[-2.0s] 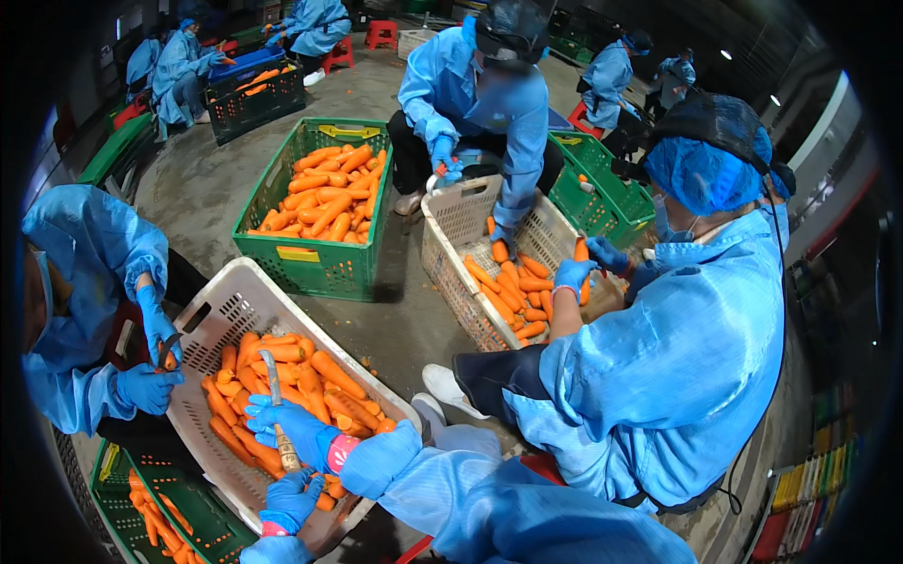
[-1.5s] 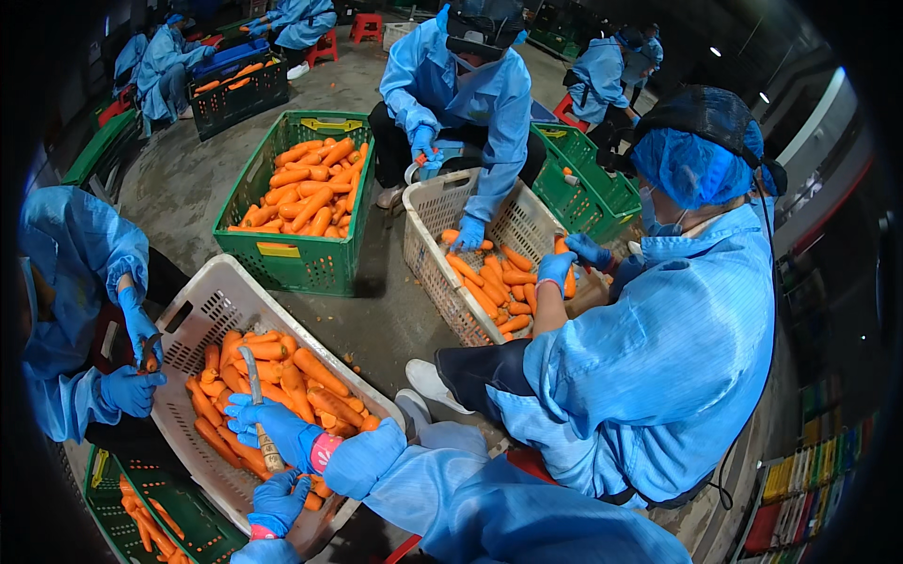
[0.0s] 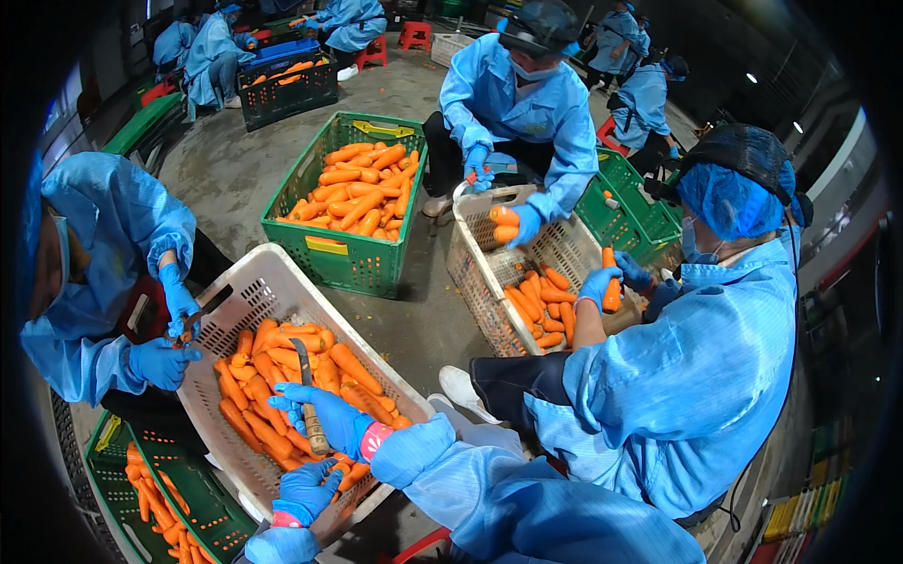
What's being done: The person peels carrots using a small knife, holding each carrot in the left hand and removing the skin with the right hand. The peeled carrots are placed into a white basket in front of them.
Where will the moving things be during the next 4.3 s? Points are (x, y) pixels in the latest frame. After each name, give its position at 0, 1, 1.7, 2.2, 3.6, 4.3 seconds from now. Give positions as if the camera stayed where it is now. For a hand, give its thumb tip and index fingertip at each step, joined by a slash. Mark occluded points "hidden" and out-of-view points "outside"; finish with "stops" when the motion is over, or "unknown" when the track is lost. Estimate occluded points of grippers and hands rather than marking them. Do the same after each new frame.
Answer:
small curved knife with wooden handle: (309, 396) (331, 381) (336, 373) (340, 388) (334, 377) (342, 345)
large orange carrot: hidden hidden hidden hidden (330, 453) (289, 433)
thick tapered orange carrot: hidden hidden hidden hidden (344, 461) (347, 423)
left hand: (341, 473)/(333, 463) (335, 469)/(326, 458) (353, 460)/(350, 464) (375, 433)/(368, 431) (333, 458)/(348, 467) (308, 483)/(335, 467)
right hand: (287, 386)/(275, 388) (303, 366)/(292, 362) (312, 358)/(299, 354) (321, 374)/(304, 379) (312, 350)/(295, 350) (326, 331)/(311, 347)

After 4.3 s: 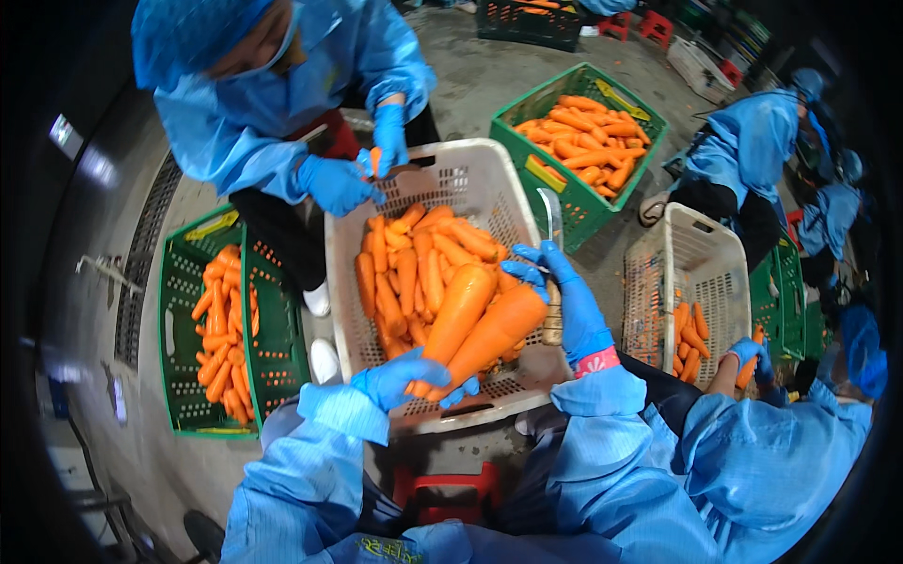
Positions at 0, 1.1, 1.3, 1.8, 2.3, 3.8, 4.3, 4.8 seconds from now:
small curved knife with wooden handle: (552, 268) (542, 275) (553, 280) (520, 277) (576, 238) (555, 275) (544, 301) (500, 334)
large orange carrot: (454, 319) (439, 296) (412, 296) (397, 313) (410, 312) (490, 278) (496, 268) (430, 311)
thick tapered orange carrot: (490, 338) (483, 304) (494, 288) (470, 330) (622, 169) stops
left hand: (446, 375)/(474, 373) (446, 340)/(475, 320) (432, 324)/(467, 302) (422, 321)/(438, 321) (429, 326)/(447, 327) (454, 316)/(466, 303) (440, 299)/(442, 280) (436, 302)/(434, 283)
right hand: (548, 247)/(518, 254) (530, 255)/(519, 261) (549, 248)/(538, 266) (497, 286)/(497, 276) (548, 250)/(559, 224) (547, 248)/(532, 251) (549, 255)/(534, 265) (498, 283)/(482, 286)

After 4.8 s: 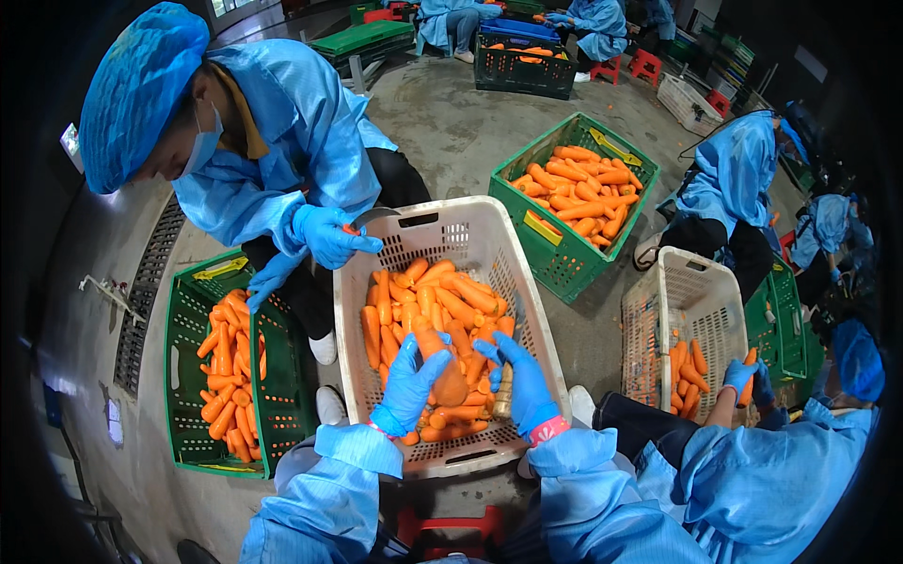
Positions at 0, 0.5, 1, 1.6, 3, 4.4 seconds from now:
small curved knife with wooden handle: (505, 384) (498, 378) (519, 355) (519, 359) (502, 340) (486, 346)
large orange carrot: (440, 362) (429, 383) (430, 392) (437, 404) (444, 397) (440, 385)
left hand: (446, 355)/(444, 337) (429, 345)/(451, 354) (435, 351)/(451, 365) (444, 358)/(459, 373) (464, 376)/(474, 376) (457, 383)/(460, 368)
right hand: (503, 337)/(488, 339) (491, 348)/(481, 358) (509, 334)/(501, 348) (519, 332)/(501, 322) (518, 355)/(518, 349) (498, 363)/(496, 347)

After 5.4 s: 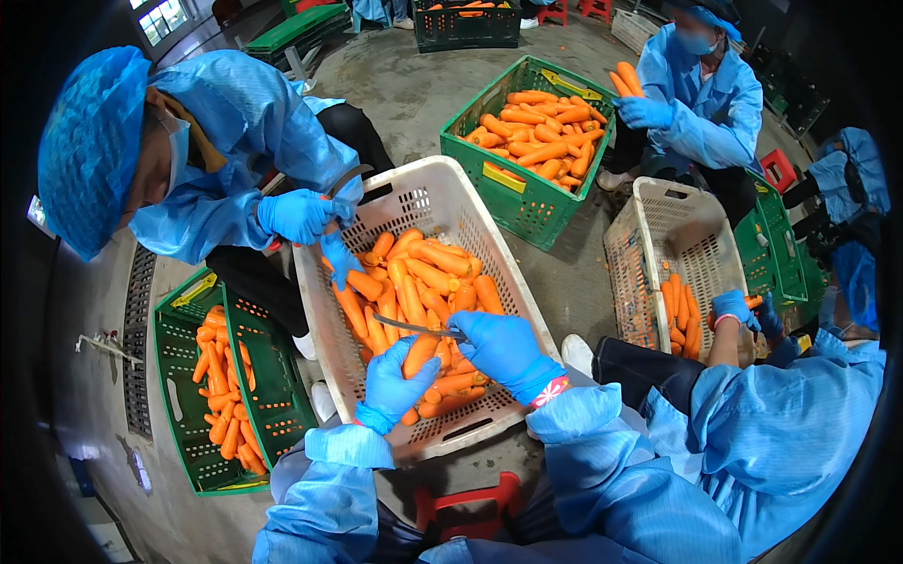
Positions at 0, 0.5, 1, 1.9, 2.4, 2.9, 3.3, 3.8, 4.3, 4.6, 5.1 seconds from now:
small curved knife with wooden handle: (440, 333) (477, 317) (435, 332) (436, 338) (485, 293) (428, 340) (470, 300) (436, 323) (446, 317) (438, 318) (458, 297)
large orange carrot: (419, 358) (432, 377) (413, 391) (421, 396) (419, 402) (410, 398) (414, 402) (404, 393) (403, 397) (389, 391) (391, 397)
left hand: (436, 363)/(423, 339) (449, 388)/(449, 363) (410, 354)/(451, 368) (421, 348)/(457, 365) (426, 356)/(461, 383) (415, 352)/(451, 375) (420, 371)/(455, 390) (402, 347)/(438, 369) (404, 355)/(431, 382) (388, 346)/(408, 375) (395, 352)/(410, 387)
right hand: (462, 343)/(456, 329) (486, 325)/(486, 320) (463, 330)/(454, 312) (467, 327)/(459, 310) (499, 308)/(498, 300) (463, 335)/(447, 317) (491, 311)/(480, 294) (466, 330)/(448, 309) (473, 328)/(460, 308) (464, 327)/(450, 302) (478, 316)/(466, 295)

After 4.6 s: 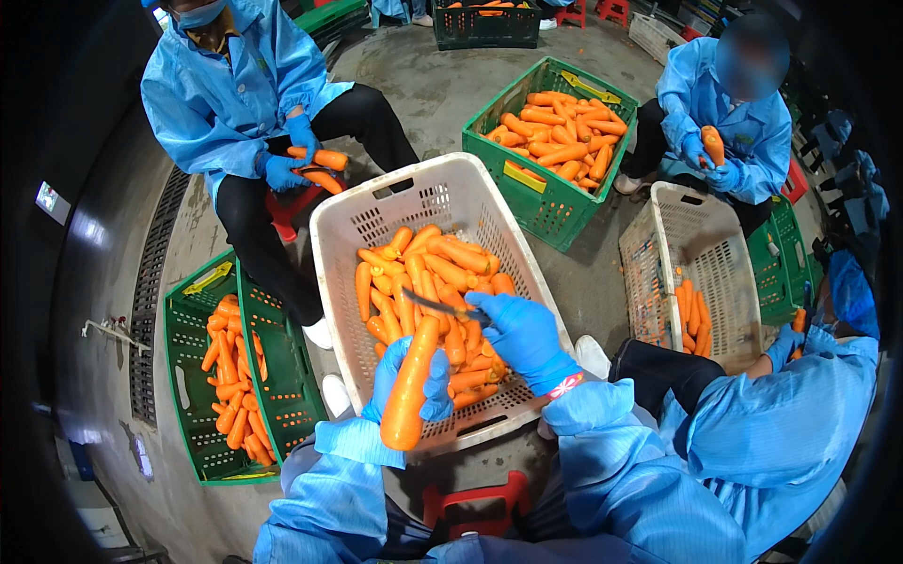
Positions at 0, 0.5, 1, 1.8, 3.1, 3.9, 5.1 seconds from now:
small curved knife with wooden handle: (460, 313) (480, 293) (444, 332) (481, 296) (467, 303) (456, 322) (479, 295)
large orange carrot: (411, 385) (413, 390) (421, 388) (444, 371) (448, 371) (443, 373) (443, 354)
left hand: (411, 339)/(431, 369) (418, 346)/(433, 381) (421, 338)/(449, 365) (424, 344)/(464, 340) (453, 352)/(461, 334) (451, 349)/(454, 330) (455, 354)/(443, 329)
right hand: (486, 323)/(473, 298) (499, 313)/(488, 291) (477, 330)/(461, 308) (498, 312)/(488, 292) (490, 317)/(481, 292) (481, 331)/(469, 304) (502, 310)/(494, 288)

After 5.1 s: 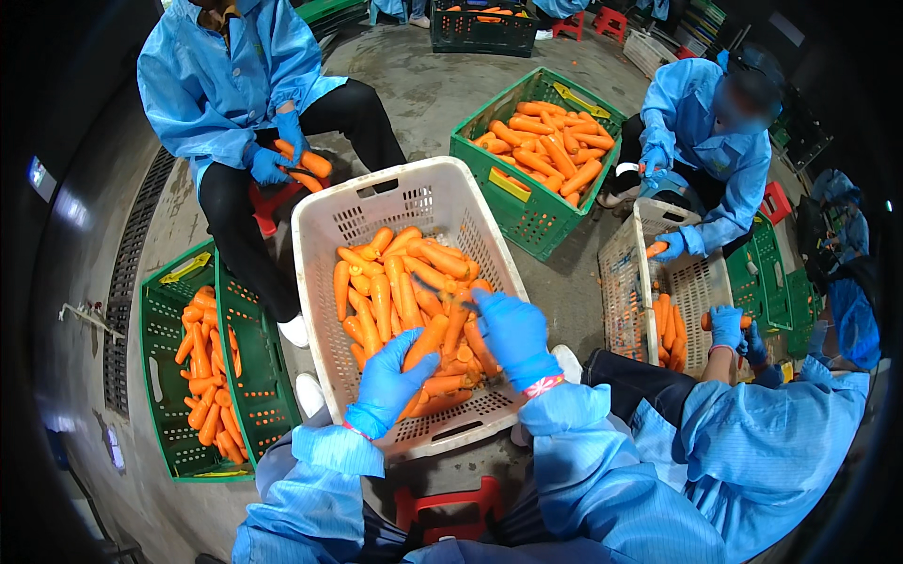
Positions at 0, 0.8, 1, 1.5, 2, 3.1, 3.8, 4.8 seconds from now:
small curved knife with wooden handle: (459, 300) (436, 322) (471, 295) (435, 302) (471, 266) (423, 327) (452, 287) (440, 300)
large orange carrot: (420, 358) (415, 377) (412, 372) (379, 331) (431, 311) (401, 322) (408, 331) (403, 338)
left hand: (433, 358)/(421, 333) (411, 342)/(438, 345) (407, 342)/(437, 342) (365, 320)/(360, 299) (366, 317)/(393, 308) (374, 323)/(412, 332) (385, 323)/(435, 331) (383, 323)/(434, 343)
right hand: (481, 316)/(474, 293) (459, 328)/(450, 305) (484, 312)/(482, 295) (433, 329)/(433, 331) (455, 287)/(450, 287) (450, 335)/(444, 313) (480, 306)/(475, 286) (470, 309)/(464, 294)

